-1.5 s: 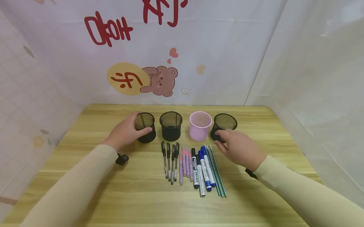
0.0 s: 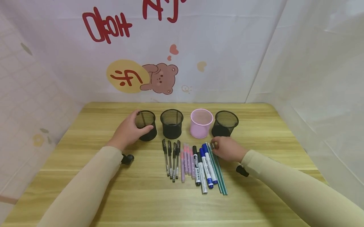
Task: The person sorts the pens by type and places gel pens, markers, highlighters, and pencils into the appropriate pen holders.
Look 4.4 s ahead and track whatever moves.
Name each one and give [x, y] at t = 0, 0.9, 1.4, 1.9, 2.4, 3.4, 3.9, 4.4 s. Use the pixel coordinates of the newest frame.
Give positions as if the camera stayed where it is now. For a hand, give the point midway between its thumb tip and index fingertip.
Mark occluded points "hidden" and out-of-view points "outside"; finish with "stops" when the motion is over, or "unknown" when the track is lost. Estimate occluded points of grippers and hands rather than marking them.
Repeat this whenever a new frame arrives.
green pencil with white eraser: [219, 169] [227, 168] [224, 161] [214, 148] [199, 127] [170, 106] [161, 113] [156, 118]
right hand: [213, 148] [217, 148] [217, 140] [214, 126] [212, 109] [184, 95] [174, 103] [168, 108]

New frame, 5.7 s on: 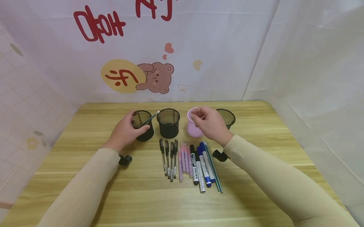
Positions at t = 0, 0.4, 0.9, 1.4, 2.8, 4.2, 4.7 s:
green pencil with white eraser: [214, 167] [214, 167] [214, 167] [215, 167] [219, 167] [221, 164] [218, 159]
right hand: [192, 116] [203, 134] [208, 146] [207, 147] [210, 148] [212, 144] [212, 139]

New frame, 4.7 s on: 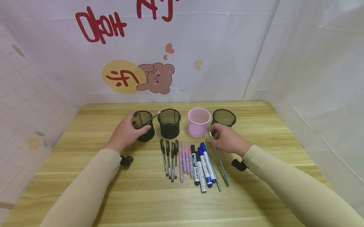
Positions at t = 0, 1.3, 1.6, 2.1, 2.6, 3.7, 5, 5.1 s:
green pencil with white eraser: [219, 159] [212, 150] [210, 143] [200, 130] [189, 120] [166, 111] [151, 117] [150, 117]
right hand: [213, 139] [210, 128] [212, 122] [210, 112] [205, 106] [182, 99] [161, 105] [159, 106]

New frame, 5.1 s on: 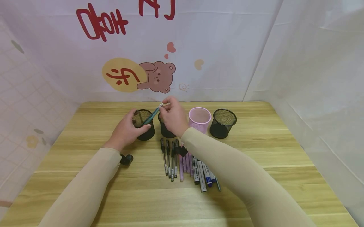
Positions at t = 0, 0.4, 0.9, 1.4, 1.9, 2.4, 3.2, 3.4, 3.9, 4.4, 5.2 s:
green pencil with white eraser: [218, 183] [218, 183] [218, 183] [218, 183] [218, 183] [218, 183] [218, 183] [218, 183] [217, 166] [219, 166] [225, 165]
right hand: [160, 105] [158, 106] [160, 106] [169, 105] [184, 110] [199, 131] [205, 148] [206, 148] [209, 148] [210, 148] [212, 146]

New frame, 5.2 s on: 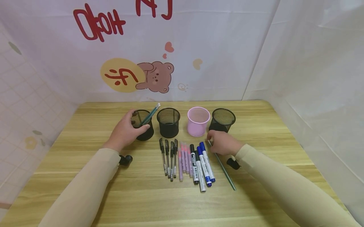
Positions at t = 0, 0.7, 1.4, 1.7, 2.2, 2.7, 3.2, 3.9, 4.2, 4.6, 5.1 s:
green pencil with white eraser: [222, 165] [219, 160] [214, 154] [213, 150] [206, 144] [200, 139] [192, 129] [182, 117] [179, 113] [173, 108] [163, 110]
right hand: [211, 145] [210, 139] [209, 133] [208, 129] [206, 123] [204, 119] [201, 111] [197, 103] [194, 100] [189, 95] [178, 96]

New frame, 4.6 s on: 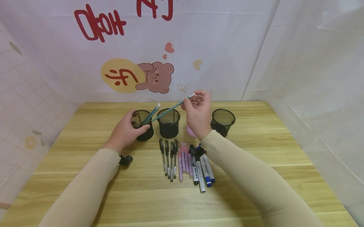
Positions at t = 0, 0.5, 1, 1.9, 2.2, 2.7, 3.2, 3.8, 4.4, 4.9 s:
green pencil with white eraser: [173, 108] [163, 110] [158, 112] [149, 116] [148, 116] [148, 115] [151, 114] stops
right hand: [189, 96] [178, 97] [170, 102] [160, 104] [158, 104] [158, 103] [163, 101] [190, 109] [208, 123] [213, 134]

